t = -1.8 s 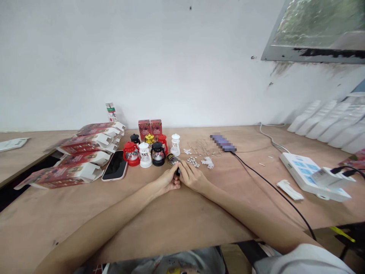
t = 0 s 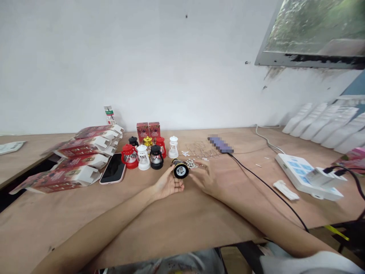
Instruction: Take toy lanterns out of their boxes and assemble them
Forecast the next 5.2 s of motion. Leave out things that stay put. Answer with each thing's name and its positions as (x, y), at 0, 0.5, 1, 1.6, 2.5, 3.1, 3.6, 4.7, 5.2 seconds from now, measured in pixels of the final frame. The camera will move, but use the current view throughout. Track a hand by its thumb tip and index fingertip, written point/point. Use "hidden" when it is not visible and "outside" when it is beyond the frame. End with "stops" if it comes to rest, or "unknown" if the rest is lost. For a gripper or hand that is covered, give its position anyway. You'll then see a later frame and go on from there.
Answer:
bronze toy lantern: (179, 168) (180, 166) (178, 169) (178, 169) (175, 168) (175, 168) (175, 169) (179, 170) (192, 185)
left hand: (175, 165)/(182, 177) (175, 163)/(184, 172) (179, 167)/(179, 166) (180, 168)/(181, 168) (178, 167)/(177, 167) (179, 168)/(179, 167) (178, 167)/(179, 167) (187, 181)/(173, 161) (187, 195)/(188, 175)
right hand: (192, 173)/(191, 170) (187, 172)/(185, 165) (187, 174)/(184, 165) (188, 173)/(185, 162) (187, 172)/(183, 172) (188, 172)/(184, 172) (188, 173)/(184, 173) (184, 173)/(179, 175) unknown

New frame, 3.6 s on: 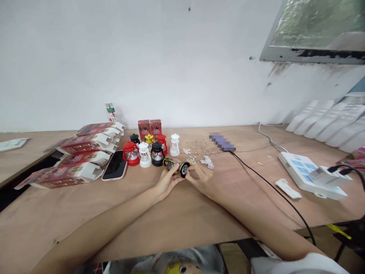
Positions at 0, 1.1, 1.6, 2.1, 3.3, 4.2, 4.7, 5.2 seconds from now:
bronze toy lantern: (176, 166) (180, 166) (194, 182) (185, 172) (178, 163) (168, 157) stops
left hand: (179, 164)/(180, 164) (188, 177)/(174, 158) (188, 192)/(190, 172) (189, 190)/(182, 164) (186, 173)/(174, 160) (187, 183)/(191, 176) (187, 184)/(186, 177) (187, 184)/(186, 170)

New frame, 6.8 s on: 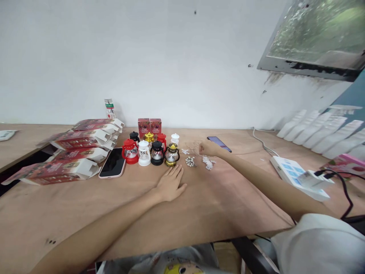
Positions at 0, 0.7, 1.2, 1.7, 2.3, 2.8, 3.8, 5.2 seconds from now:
red cardboard lantern box: (156, 126) (156, 126) (158, 128) (199, 112) (187, 126) (175, 161) (170, 174) (158, 167)

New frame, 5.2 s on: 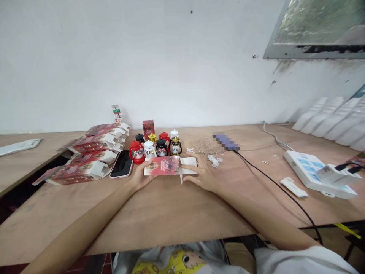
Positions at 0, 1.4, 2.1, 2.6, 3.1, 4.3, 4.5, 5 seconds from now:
red cardboard lantern box: (163, 166) (167, 168) (140, 120) (145, 104) (137, 108) (90, 143) (63, 143) (68, 153)
shiny gold toy lantern: hidden (185, 165) (192, 154) (180, 165) stops
left hand: (153, 162)/(158, 158) (157, 165)/(162, 162) (134, 134)/(142, 127) (152, 115)/(150, 116) (151, 117)/(149, 119) (106, 141)/(103, 143) (82, 148)/(81, 148) (86, 147)/(93, 145)
right hand: (182, 177)/(180, 167) (192, 165)/(189, 168) (203, 137)/(205, 139) (175, 124)/(170, 122) (167, 145)/(162, 145) (181, 144)/(175, 142) (178, 148)/(172, 144) (179, 146)/(175, 141)

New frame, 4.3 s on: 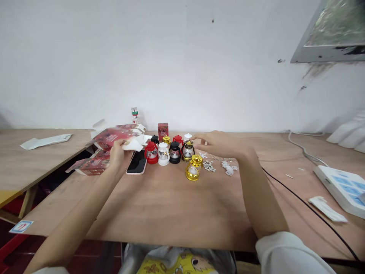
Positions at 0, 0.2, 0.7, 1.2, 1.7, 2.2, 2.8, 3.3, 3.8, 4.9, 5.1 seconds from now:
red cardboard lantern box: (115, 139) (94, 138) (96, 146) (103, 151) (105, 148) stops
shiny gold toy lantern: (194, 167) (194, 167) (194, 167) (194, 167) (193, 169) (185, 167) (183, 169) (183, 170) (182, 171) (180, 165) (181, 166)
left hand: (127, 139)/(125, 140) (107, 143)/(107, 143) (109, 142)/(115, 142) (104, 150)/(100, 148) (120, 160)/(113, 157) (185, 172)/(179, 166) (177, 165)/(177, 169) (175, 165)/(177, 170) (175, 165)/(177, 171) (176, 164)/(172, 165) (178, 165)/(173, 165)
right hand: (196, 146)/(189, 144) (193, 150)/(187, 145) (194, 148)/(190, 143) (196, 151)/(190, 143) (197, 169)/(189, 159) (197, 166)/(197, 167) (201, 160)/(199, 157) (197, 164)/(195, 167) (194, 165)/(194, 170) (202, 165)/(200, 169) (197, 169)/(196, 173)

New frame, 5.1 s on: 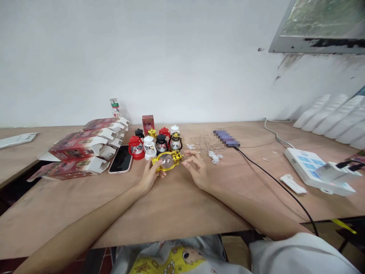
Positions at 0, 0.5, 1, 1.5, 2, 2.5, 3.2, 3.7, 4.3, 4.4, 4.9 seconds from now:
shiny gold toy lantern: (167, 161) (166, 160) (167, 162) (167, 163) (167, 164) (167, 163) (165, 171) (163, 170) (166, 173) stops
left hand: (164, 161)/(160, 161) (165, 163)/(158, 161) (161, 160)/(162, 162) (163, 162)/(162, 163) (163, 162)/(163, 164) (163, 165)/(155, 162) (166, 172)/(166, 163) (165, 173)/(164, 166) (166, 178)/(167, 169) stops
right hand: (184, 162)/(184, 166) (185, 160)/(185, 168) (189, 153)/(189, 160) (206, 137)/(208, 135) (189, 129)/(190, 130) (190, 131)/(191, 132) (171, 172)/(172, 170) (189, 155)/(188, 156) (190, 144)/(188, 145) (188, 144)/(186, 145) (170, 176)/(168, 176)

